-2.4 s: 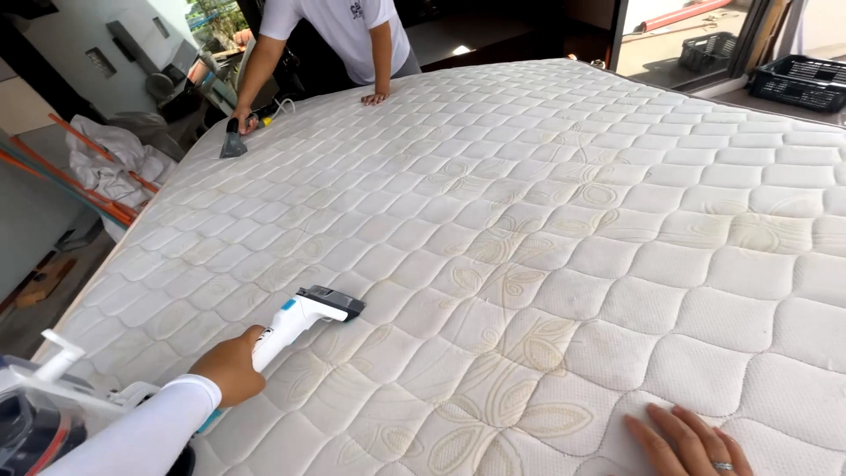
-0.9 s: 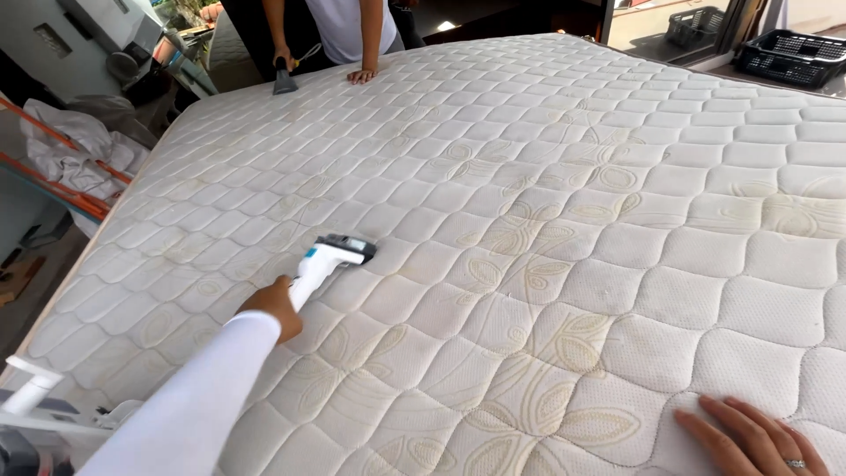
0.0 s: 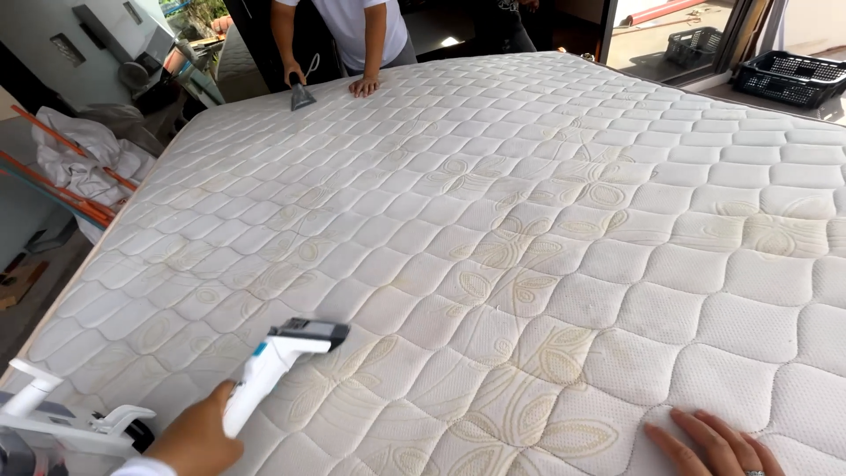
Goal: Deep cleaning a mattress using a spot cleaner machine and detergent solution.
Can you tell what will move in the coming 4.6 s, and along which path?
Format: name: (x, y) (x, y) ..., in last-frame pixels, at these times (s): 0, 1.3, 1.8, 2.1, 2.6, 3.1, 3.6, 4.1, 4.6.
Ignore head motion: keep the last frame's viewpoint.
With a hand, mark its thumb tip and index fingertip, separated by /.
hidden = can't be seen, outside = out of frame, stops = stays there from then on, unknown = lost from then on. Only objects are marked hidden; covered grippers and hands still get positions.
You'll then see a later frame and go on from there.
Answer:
white spot cleaner nozzle with hose: (279, 356) (352, 341) (345, 327) (417, 281) (514, 210) (482, 273) (577, 237) (561, 241) (527, 274)
left hand: (239, 424)/(238, 363) (341, 382)/(306, 338) (346, 360)/(303, 362) (407, 312)/(378, 298) (500, 242)/(476, 224) (465, 307)/(439, 285) (561, 272)/(532, 252) (541, 274)/(518, 245) (522, 307)/(493, 284)
right hand: (660, 456)/(662, 429) outside/(677, 428) outside/(683, 430) outside/(691, 428) outside/(672, 430) outside/(684, 417) outside/(676, 451) outside outside

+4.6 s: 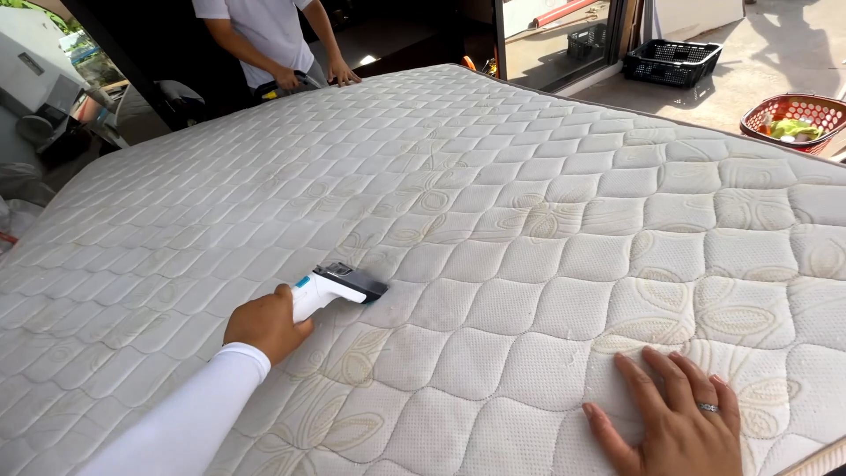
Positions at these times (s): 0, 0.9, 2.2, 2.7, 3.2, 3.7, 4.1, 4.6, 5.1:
white spot cleaner nozzle with hose: (321, 290) (435, 208) (297, 335) (167, 451) outside (479, 210) (424, 237) (252, 352) (131, 449)
left hand: (313, 320)/(290, 303) (420, 238)/(403, 215) (278, 374)/(255, 354) outside outside (440, 230)/(440, 206) (380, 261)/(380, 235) (198, 391)/(201, 366) outside/(70, 465)
right hand: (595, 410)/(631, 360) (602, 408)/(630, 358) (621, 393)/(645, 356) unknown

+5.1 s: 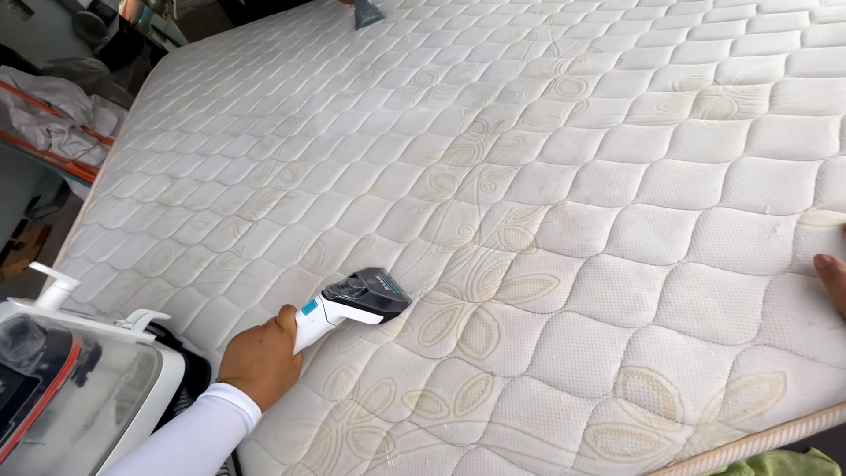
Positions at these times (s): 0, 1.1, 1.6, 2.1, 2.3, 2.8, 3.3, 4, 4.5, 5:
white spot cleaner nozzle with hose: (330, 309) (526, 185) (353, 324) (344, 394) (428, 373) (813, 314) (615, 436) outside outside (683, 467)
left hand: (297, 353)/(287, 319) (479, 216)/(482, 193) (320, 364)/(311, 336) (286, 459)/(294, 399) (392, 431)/(397, 364) (796, 350)/(738, 309) outside/(547, 428) outside outside outside/(636, 471)
right hand: (806, 253)/(802, 257) (779, 253)/(804, 218) (776, 246)/(793, 224) unknown

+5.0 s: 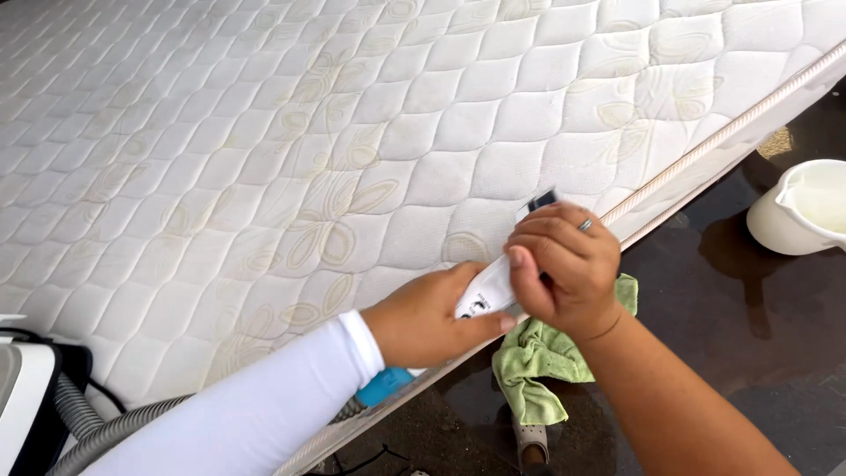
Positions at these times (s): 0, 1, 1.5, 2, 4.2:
white spot cleaner nozzle with hose: (509, 268) (351, 395) (228, 469) outside (523, 65)
left hand: (506, 326)/(490, 293) outside/(327, 409) unknown
right hand: (513, 243)/(511, 250) (331, 429)/(322, 404) outside outside (516, 118)/(521, 113)

